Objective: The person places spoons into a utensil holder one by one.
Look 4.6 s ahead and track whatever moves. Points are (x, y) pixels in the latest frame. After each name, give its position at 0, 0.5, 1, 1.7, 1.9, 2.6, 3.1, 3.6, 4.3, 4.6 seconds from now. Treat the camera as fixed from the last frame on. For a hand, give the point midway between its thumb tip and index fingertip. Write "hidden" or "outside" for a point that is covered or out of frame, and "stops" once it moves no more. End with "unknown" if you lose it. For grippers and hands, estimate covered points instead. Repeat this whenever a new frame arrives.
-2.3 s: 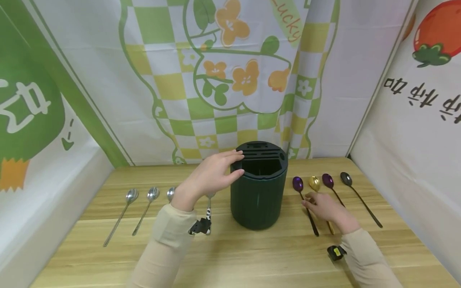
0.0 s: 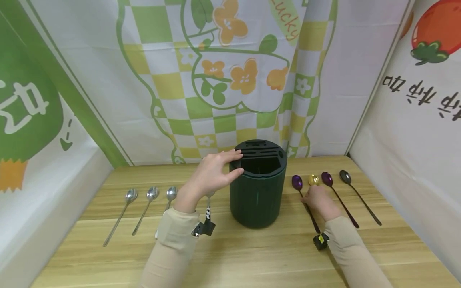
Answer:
bright purple long spoon: (305, 204) (305, 204) (305, 203) (305, 203) (305, 203) (304, 198) (303, 196) (302, 189) (303, 179) (302, 174)
right hand: (298, 198) (297, 198) (295, 199) (296, 199) (296, 199) (296, 196) (295, 192) (294, 185) (294, 175) (294, 171)

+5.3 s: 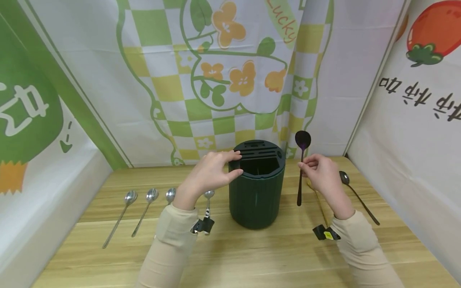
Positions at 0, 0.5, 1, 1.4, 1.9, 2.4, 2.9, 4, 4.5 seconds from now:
bright purple long spoon: (301, 167) (302, 162) (302, 156) (301, 150) (301, 143) (298, 133) (299, 124) (282, 124) (281, 136)
right hand: (293, 163) (293, 157) (294, 152) (294, 148) (295, 141) (292, 133) (292, 125) (277, 128) (275, 136)

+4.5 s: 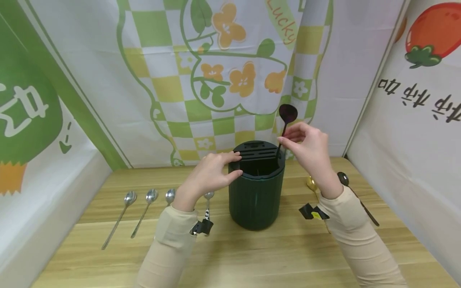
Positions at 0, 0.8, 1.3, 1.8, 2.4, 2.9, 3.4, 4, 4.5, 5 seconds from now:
bright purple long spoon: (282, 138) (279, 146) (278, 148) (278, 148) (253, 170) stops
right hand: (275, 137) (271, 145) (269, 150) (270, 149) (283, 151) (294, 160) (300, 169) (308, 181) (310, 187) (310, 190)

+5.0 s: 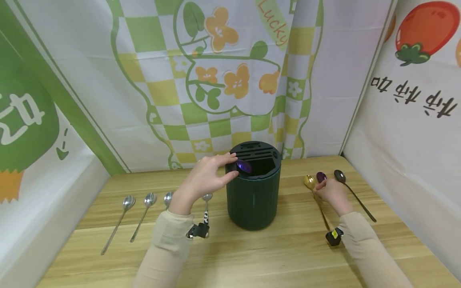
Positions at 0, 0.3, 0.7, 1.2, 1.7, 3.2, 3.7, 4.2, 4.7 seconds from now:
gold long spoon: (318, 203) (318, 203) (318, 203) (317, 202) (317, 202) (314, 197) (312, 192) (310, 188) (306, 178)
right hand: (307, 189) (307, 194) (307, 195) (306, 196) (306, 196) (304, 192) (302, 187) (300, 181) (297, 174)

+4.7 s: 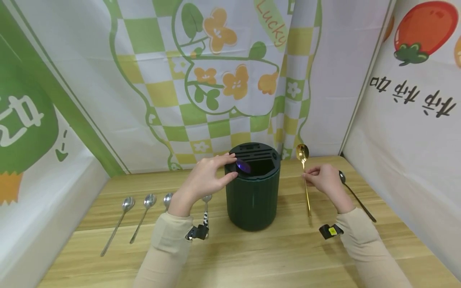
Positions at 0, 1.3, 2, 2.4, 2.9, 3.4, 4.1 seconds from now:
gold long spoon: (305, 178) (299, 159) (295, 146) (291, 139) (288, 130) (282, 122) (274, 124)
right hand: (296, 174) (289, 156) (286, 144) (282, 138) (279, 131) (273, 124) (266, 124)

